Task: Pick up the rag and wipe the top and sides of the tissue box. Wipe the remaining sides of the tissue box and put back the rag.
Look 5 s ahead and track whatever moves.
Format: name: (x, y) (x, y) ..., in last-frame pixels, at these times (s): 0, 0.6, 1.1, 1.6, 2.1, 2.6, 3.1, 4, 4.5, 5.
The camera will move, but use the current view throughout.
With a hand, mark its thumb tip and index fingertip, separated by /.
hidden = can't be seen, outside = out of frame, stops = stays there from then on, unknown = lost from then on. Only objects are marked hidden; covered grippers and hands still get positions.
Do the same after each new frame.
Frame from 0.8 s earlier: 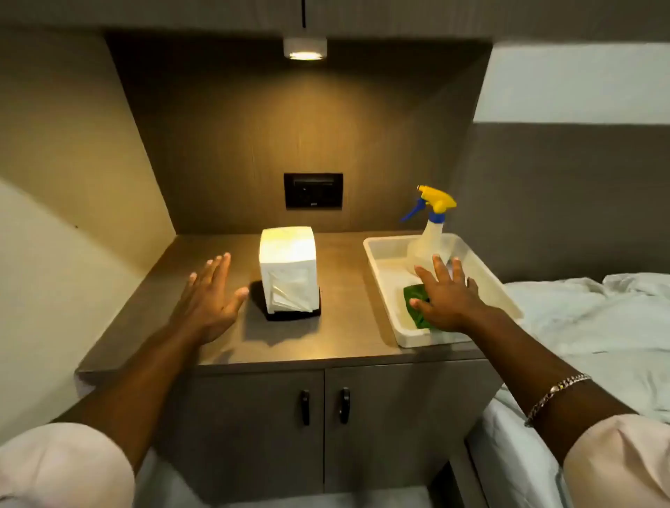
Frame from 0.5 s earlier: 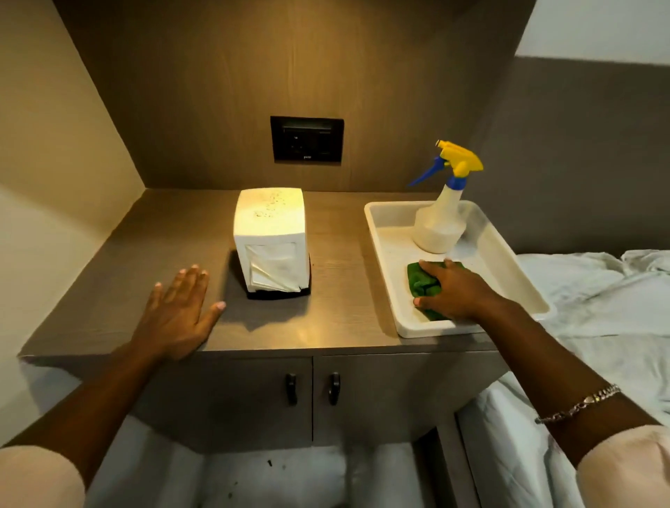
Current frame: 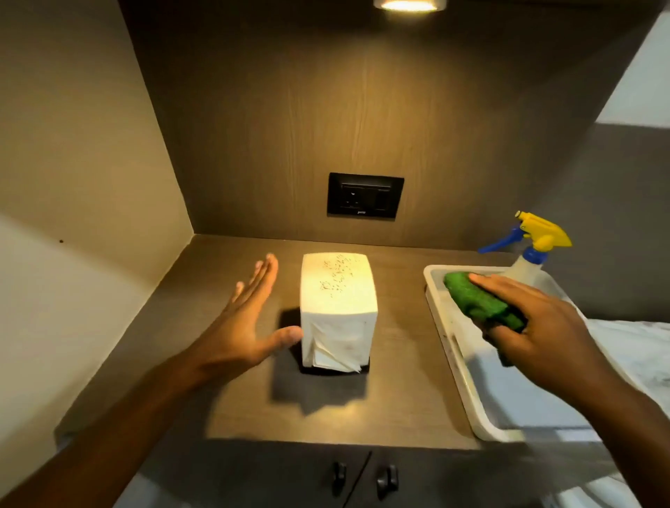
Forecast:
green rag: (484, 306) (329, 285) (306, 256) (313, 245) (426, 326) (434, 309) (449, 289) (410, 304) (342, 224) (365, 375)
white tissue box: (338, 312) (330, 315) (329, 314) (330, 313) (342, 324) (337, 335) (345, 336) (329, 311) (310, 314) (319, 323)
left hand: (300, 332)/(274, 255) (311, 326)/(314, 245) (313, 325)/(313, 241) (316, 325)/(312, 231) (391, 325)/(374, 239) (372, 289)/(380, 255) (376, 288)/(384, 255) (322, 229)/(328, 252) (280, 262)/(269, 298) (339, 280)/(365, 262)
right hand: (483, 329)/(471, 277) (349, 328)/(319, 277) (329, 287)/(306, 243) (333, 273)/(319, 235) (416, 314)/(430, 297) (385, 304)/(399, 278) (390, 283)/(396, 261) (413, 307)/(436, 301) (354, 222)/(360, 208) (355, 367)/(390, 345)

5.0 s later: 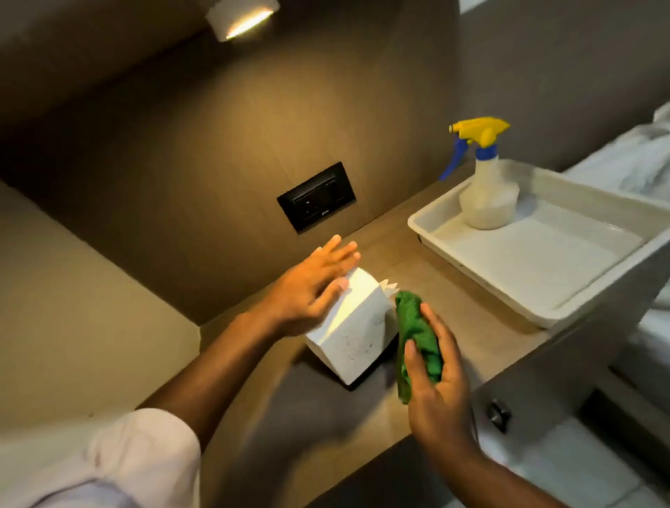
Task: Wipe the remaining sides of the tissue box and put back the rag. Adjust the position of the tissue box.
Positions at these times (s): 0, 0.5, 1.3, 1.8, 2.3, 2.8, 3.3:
green rag: (417, 344) (369, 376) (384, 344) (344, 444) (519, 251) (642, 247) (642, 247)
white tissue box: (353, 327) (357, 323) (347, 318) (355, 307) (360, 320) (363, 312) (378, 315)
left hand: (343, 280)/(354, 251) (351, 290)/(358, 250) (349, 286)/(354, 246) (345, 285)/(354, 247) (355, 301)/(343, 269) (423, 358)/(382, 329) (337, 339)/(341, 305)
right hand: (406, 341)/(421, 303) (349, 360)/(388, 333) (371, 310)/(403, 279) (344, 372)/(367, 326) (512, 264)/(487, 235) (348, 247)/(334, 242) (374, 277)/(382, 284)

